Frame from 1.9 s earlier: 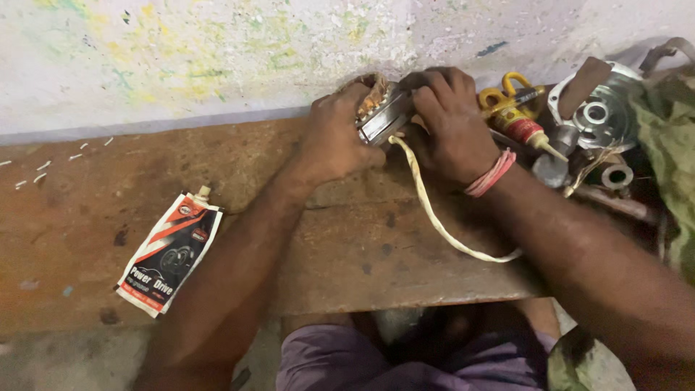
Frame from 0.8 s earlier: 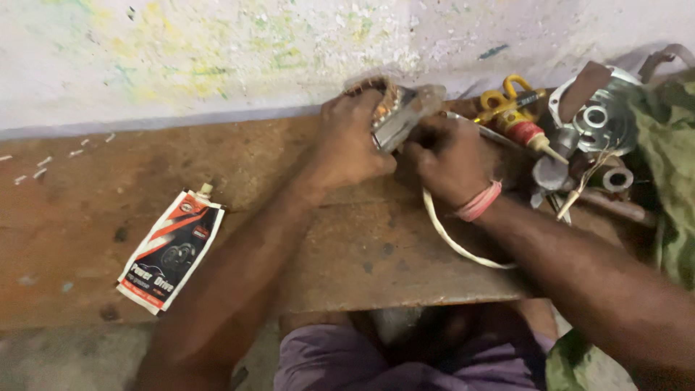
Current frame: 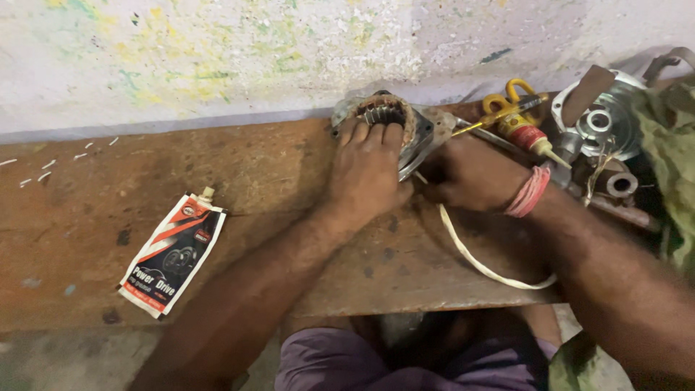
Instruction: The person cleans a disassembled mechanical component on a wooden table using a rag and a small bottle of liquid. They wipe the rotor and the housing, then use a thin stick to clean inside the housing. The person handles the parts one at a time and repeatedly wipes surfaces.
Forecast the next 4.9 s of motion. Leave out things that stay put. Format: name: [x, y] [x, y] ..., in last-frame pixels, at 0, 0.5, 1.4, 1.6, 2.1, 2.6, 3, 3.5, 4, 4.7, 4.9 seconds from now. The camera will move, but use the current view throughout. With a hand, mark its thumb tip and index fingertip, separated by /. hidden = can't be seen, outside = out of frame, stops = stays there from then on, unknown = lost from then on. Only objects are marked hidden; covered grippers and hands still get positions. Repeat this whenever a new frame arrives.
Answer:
motor stator housing with white cable: [387, 133] [386, 131] [385, 146] stops
small yellow and red oil bottle: [527, 136] [527, 136] [527, 136] [527, 136] [527, 136] [526, 133] [538, 100] [429, 91] [421, 105] [405, 133] [407, 122]
left hand: [405, 182]/[394, 137] [409, 180]/[394, 135] [341, 125]/[351, 133] [343, 125]/[353, 130] [350, 128]/[344, 128] [346, 125]/[343, 123] [345, 116]/[350, 129] [351, 119]/[359, 126] stops
right hand: [429, 191]/[432, 185] [431, 189]/[425, 196] [431, 126]/[442, 122] [430, 138]/[432, 131] [430, 136]/[434, 128] [515, 113]/[534, 97] [514, 115]/[534, 90] [418, 121]/[434, 76] [412, 132]/[420, 99] [409, 143]/[403, 117] [409, 146]/[404, 107]

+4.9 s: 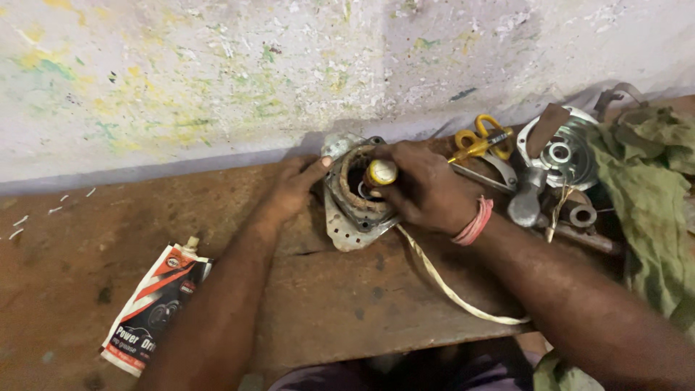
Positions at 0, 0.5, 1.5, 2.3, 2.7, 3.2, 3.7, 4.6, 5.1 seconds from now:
motor stator housing with white cable: [364, 189] [367, 198] [359, 205] [359, 205] [343, 209] [344, 210] [352, 217] stops
small yellow and red oil bottle: [378, 175] [431, 138] [434, 208] stops
olive green rag: [646, 187] [646, 187] [631, 251] [659, 286] [643, 274] [643, 274] [643, 274] [606, 177] [482, 140]
silver rotor with shaft: hidden hidden hidden hidden hidden [596, 143] [437, 221] stops
left hand: [327, 162]/[333, 165] [329, 161]/[339, 168] [326, 161]/[331, 169] [324, 159]/[332, 169] [322, 160]/[330, 171] [322, 159]/[326, 170] [315, 165]/[310, 167] [258, 137]/[301, 136] [294, 160]/[365, 139]
right hand: [383, 189]/[376, 156] [421, 145]/[428, 108] [590, 157]/[616, 150] [623, 173]/[630, 158] [613, 192]/[616, 163] [565, 167]/[571, 130] [441, 245]/[437, 199] [578, 176]/[594, 165] [505, 145]/[501, 145]

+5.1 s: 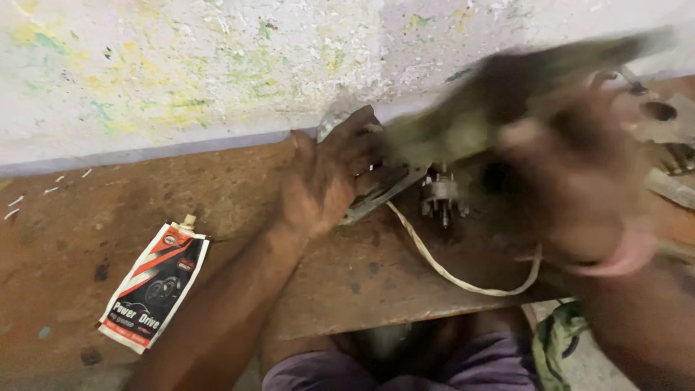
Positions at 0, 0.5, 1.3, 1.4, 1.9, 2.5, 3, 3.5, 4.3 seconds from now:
olive green rag: [489, 109] [365, 112] [516, 165] [515, 160] [523, 158] [521, 169] [465, 172] [452, 183] [470, 175]
silver rotor with shaft: [443, 192] [443, 192] [443, 192] [443, 192] [465, 198] [425, 153] [375, 138] [389, 150] [377, 137]
left hand: [299, 129]/[369, 112] [332, 157]/[393, 133] [444, 227]/[434, 177] [454, 230]/[431, 174] [486, 219]/[442, 188] [431, 174]/[415, 114] [395, 154]/[376, 112] [413, 174]/[384, 100] [403, 163]/[370, 107]
right hand: [512, 112]/[508, 112] [373, 103]/[381, 106] [670, 27]/[649, 18] [670, 28]/[646, 18] [612, 37]/[613, 24] [660, 17]/[646, 20] [481, 72]/[474, 66] [416, 118]/[434, 98] [493, 67]/[492, 76]

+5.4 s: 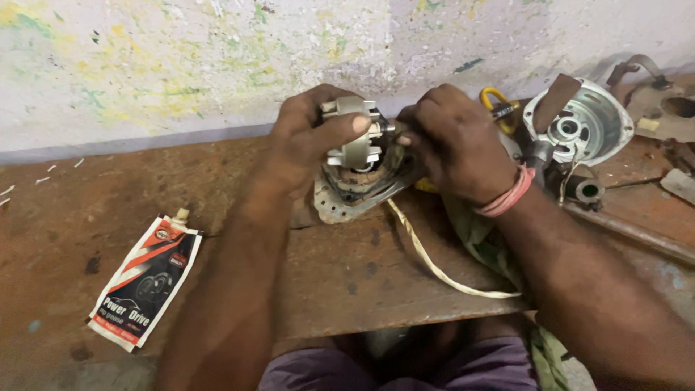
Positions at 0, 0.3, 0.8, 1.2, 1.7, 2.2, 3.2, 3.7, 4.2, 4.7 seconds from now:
olive green rag: [467, 217] [463, 215] [466, 228] [455, 220] [458, 221] [475, 175] [463, 202] [456, 218] [453, 223] [447, 206]
silver rotor with shaft: [353, 130] [356, 136] [349, 133] [357, 121] [357, 133] [331, 115] [344, 124] [342, 120] [346, 124] [352, 110]
left hand: [362, 121]/[363, 108] [361, 177]/[366, 106] [359, 117]/[356, 107] [362, 137]/[360, 87] [378, 178]/[374, 107] [359, 139]/[349, 83] [364, 150]/[355, 86] [370, 148]/[353, 66] [342, 100]/[348, 99] [361, 151]/[356, 75]
right hand: [406, 134]/[412, 121] [410, 135]/[385, 141] [394, 146]/[405, 135] [394, 147]/[392, 163] [405, 122]/[399, 139] [513, 49]/[497, 57] [448, 135]/[440, 141] [400, 138]/[406, 115] [408, 128]/[423, 115] [415, 120]/[421, 135]

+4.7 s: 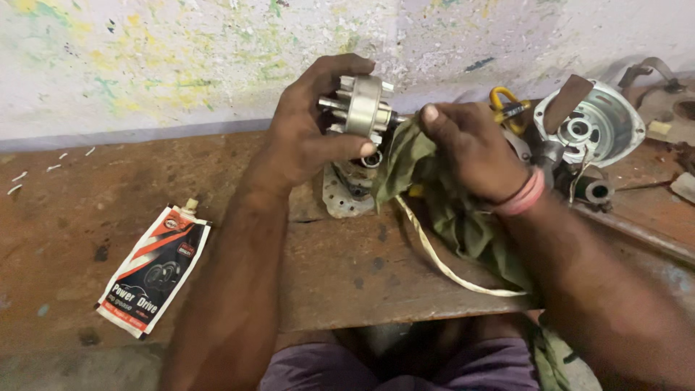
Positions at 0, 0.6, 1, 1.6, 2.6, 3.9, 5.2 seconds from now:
olive green rag: [456, 206] [456, 215] [455, 175] [478, 174] [460, 209] [461, 219] [467, 186]
silver rotor with shaft: [364, 106] [345, 111] [353, 108] [349, 100] [363, 106] [382, 115] [368, 131]
left hand: [371, 148]/[368, 72] [341, 81]/[331, 84] [365, 132]/[357, 70] [354, 130]/[347, 71] [368, 134]/[358, 76] [392, 151]/[388, 90] [380, 101]/[354, 103]
right hand: [425, 119]/[431, 134] [419, 121]/[428, 108] [476, 78]/[459, 90] [496, 66]/[523, 56] [415, 130]/[428, 113] [411, 143]/[417, 138] [488, 63]/[491, 58]

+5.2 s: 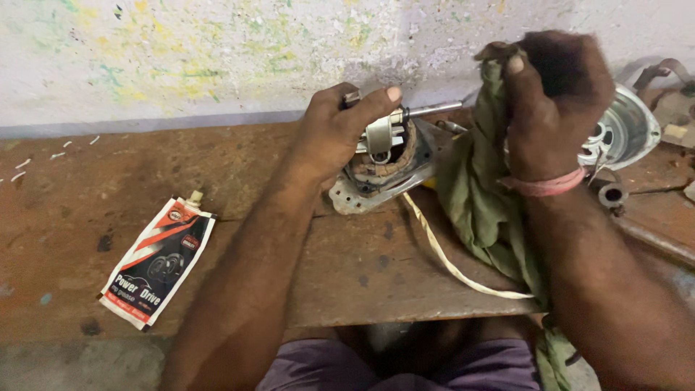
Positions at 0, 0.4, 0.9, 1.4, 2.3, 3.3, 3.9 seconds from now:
olive green rag: [480, 185] [477, 218] [464, 207] [476, 225] [475, 188] [447, 194] [460, 229]
silver rotor with shaft: [379, 126] [378, 125] [394, 124] [383, 129] [367, 105] [373, 89] [386, 101]
left hand: [393, 96]/[365, 97] [400, 103]/[386, 110] [417, 169]/[413, 88] [416, 144]/[398, 133] [405, 140]/[370, 64] [329, 82]/[378, 79] [372, 100]/[378, 90]
right hand: [507, 58]/[510, 54] [432, 132]/[427, 123] [428, 132]/[435, 136] [426, 142]/[428, 147] [462, 88]/[466, 67] [443, 106]/[456, 106] [412, 128]/[419, 114]

